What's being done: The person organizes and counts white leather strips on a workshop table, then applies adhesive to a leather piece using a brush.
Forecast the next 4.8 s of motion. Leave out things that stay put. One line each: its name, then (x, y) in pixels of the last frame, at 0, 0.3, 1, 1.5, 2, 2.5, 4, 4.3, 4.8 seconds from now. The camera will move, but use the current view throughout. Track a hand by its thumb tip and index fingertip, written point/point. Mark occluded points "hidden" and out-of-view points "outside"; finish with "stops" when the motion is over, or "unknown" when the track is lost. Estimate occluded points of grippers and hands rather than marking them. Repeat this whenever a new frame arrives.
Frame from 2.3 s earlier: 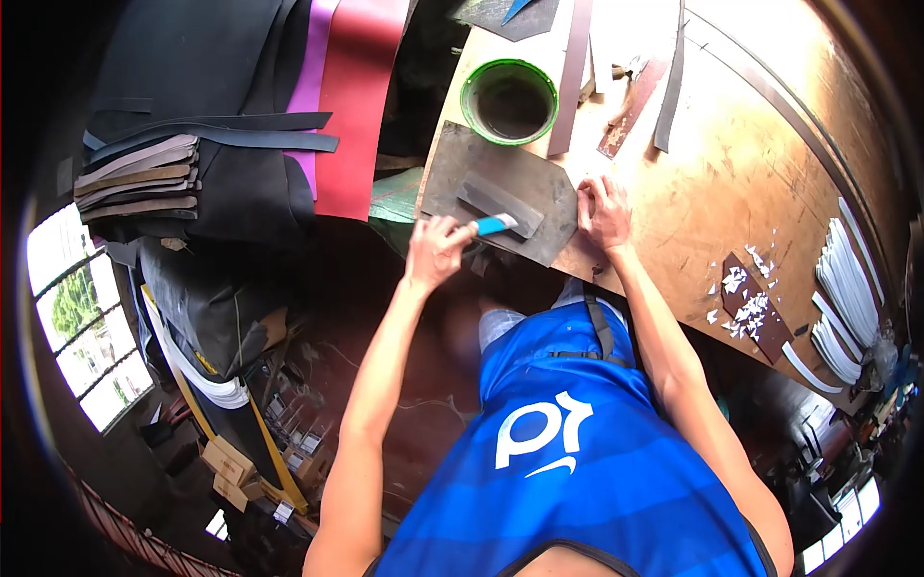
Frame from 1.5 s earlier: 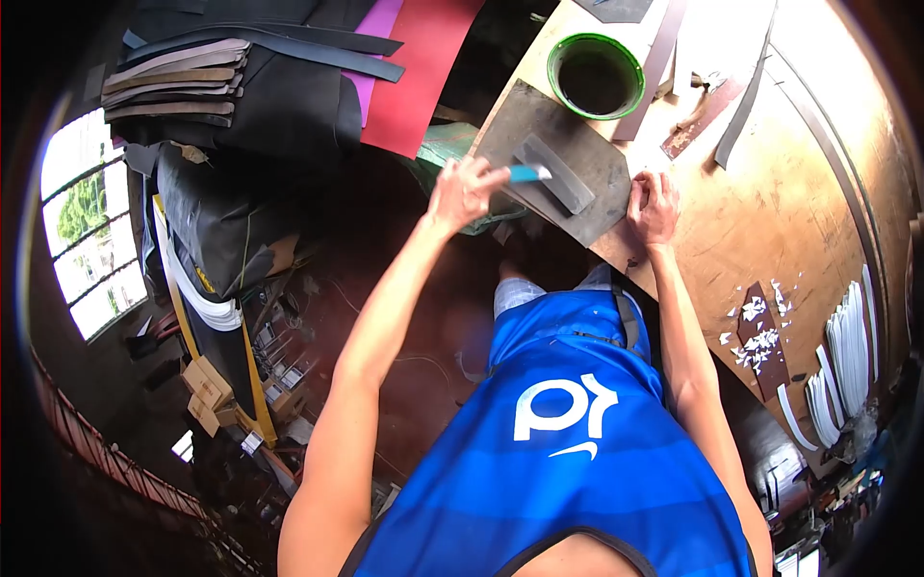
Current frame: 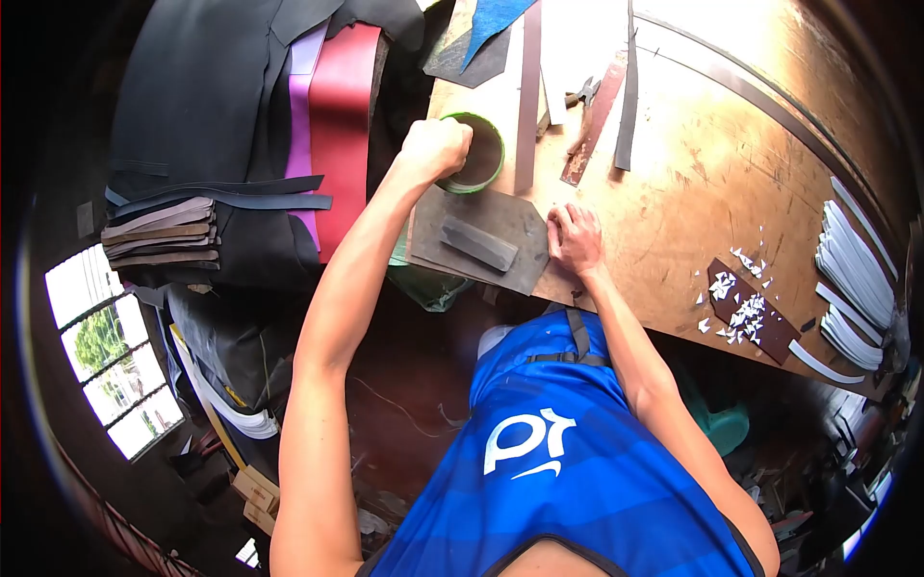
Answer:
teal utility knife: hidden (415, 174) (478, 271) (472, 263) (445, 250) (494, 280) (458, 251) (454, 253) (382, 201)
left hand: (457, 149)/(451, 149) (395, 192)/(399, 192) (471, 277)/(480, 295) (472, 276)/(483, 293) (454, 267)/(468, 283) (485, 283)/(498, 301) (466, 268)/(480, 286) (464, 271)/(477, 288) (383, 222)/(384, 221)

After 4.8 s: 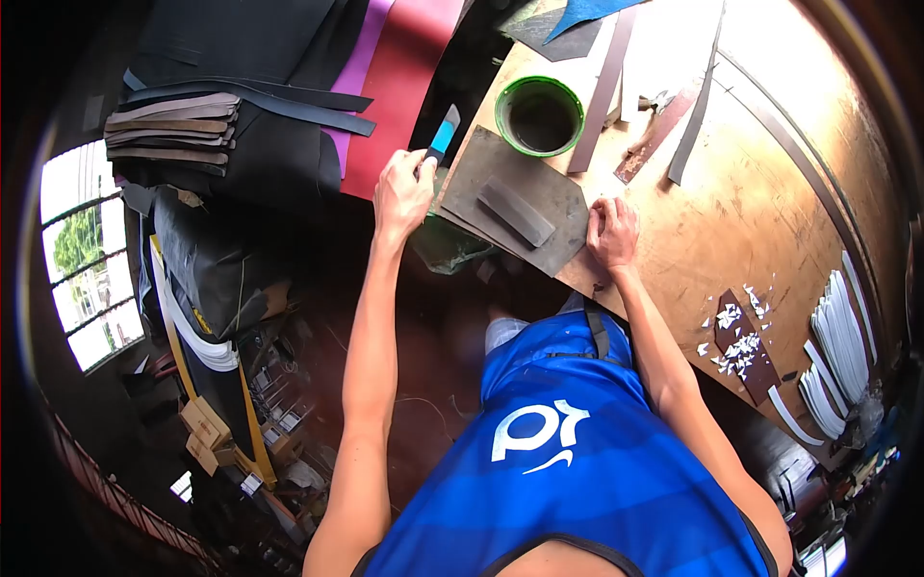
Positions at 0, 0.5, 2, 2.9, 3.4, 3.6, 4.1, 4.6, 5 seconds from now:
teal utility knife: (442, 138) hidden (508, 236) (405, 237) (445, 273) (441, 282) (480, 292) (606, 317) (623, 310)
blue tapered leather piece: (586, 9) (586, 9) (586, 9) (586, 9) outside outside (671, 218) (639, 245) (635, 250)
left hand: (437, 161)/(436, 161) (540, 118)/(532, 121) (475, 240)/(492, 231) (415, 257)/(409, 245) (452, 292)/(446, 282) (450, 301)/(443, 290) (485, 312)/(480, 297) (595, 324)/(586, 335) (618, 317)/(610, 333)

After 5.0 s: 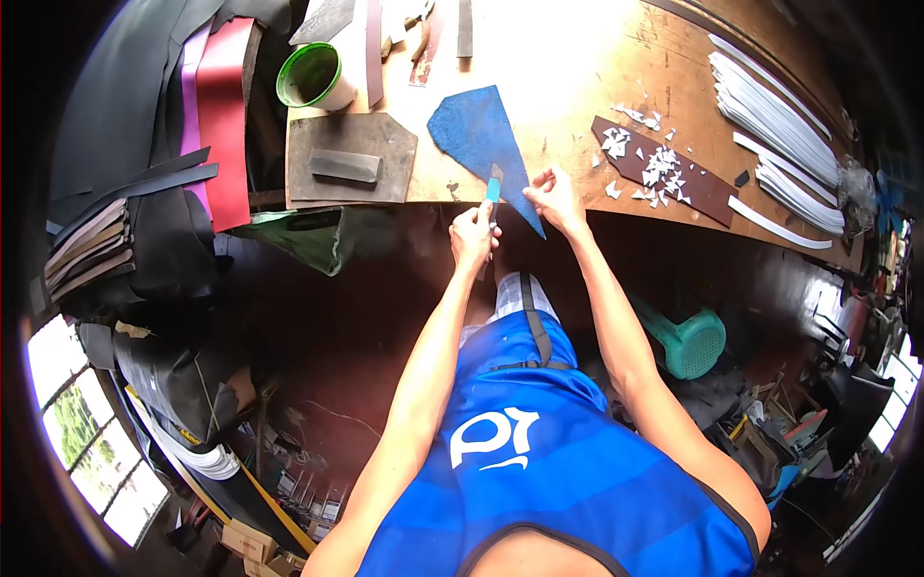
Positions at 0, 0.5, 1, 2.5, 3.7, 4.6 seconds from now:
teal utility knife: (491, 193) (482, 230) (494, 189) (495, 196) (481, 200) (410, 298)
blue tapered leather piece: (481, 141) (466, 158) (469, 147) (471, 147) (473, 145) outside
left hand: (489, 202)/(495, 225) (480, 245)/(482, 247) (482, 222)/(490, 191) (490, 229)/(489, 201) (479, 218)/(486, 223) (417, 311)/(429, 313)
right hand: (524, 191)/(537, 183) (524, 195)/(537, 185) (522, 194)/(531, 188) (522, 194)/(528, 190) (522, 195)/(528, 191) outside

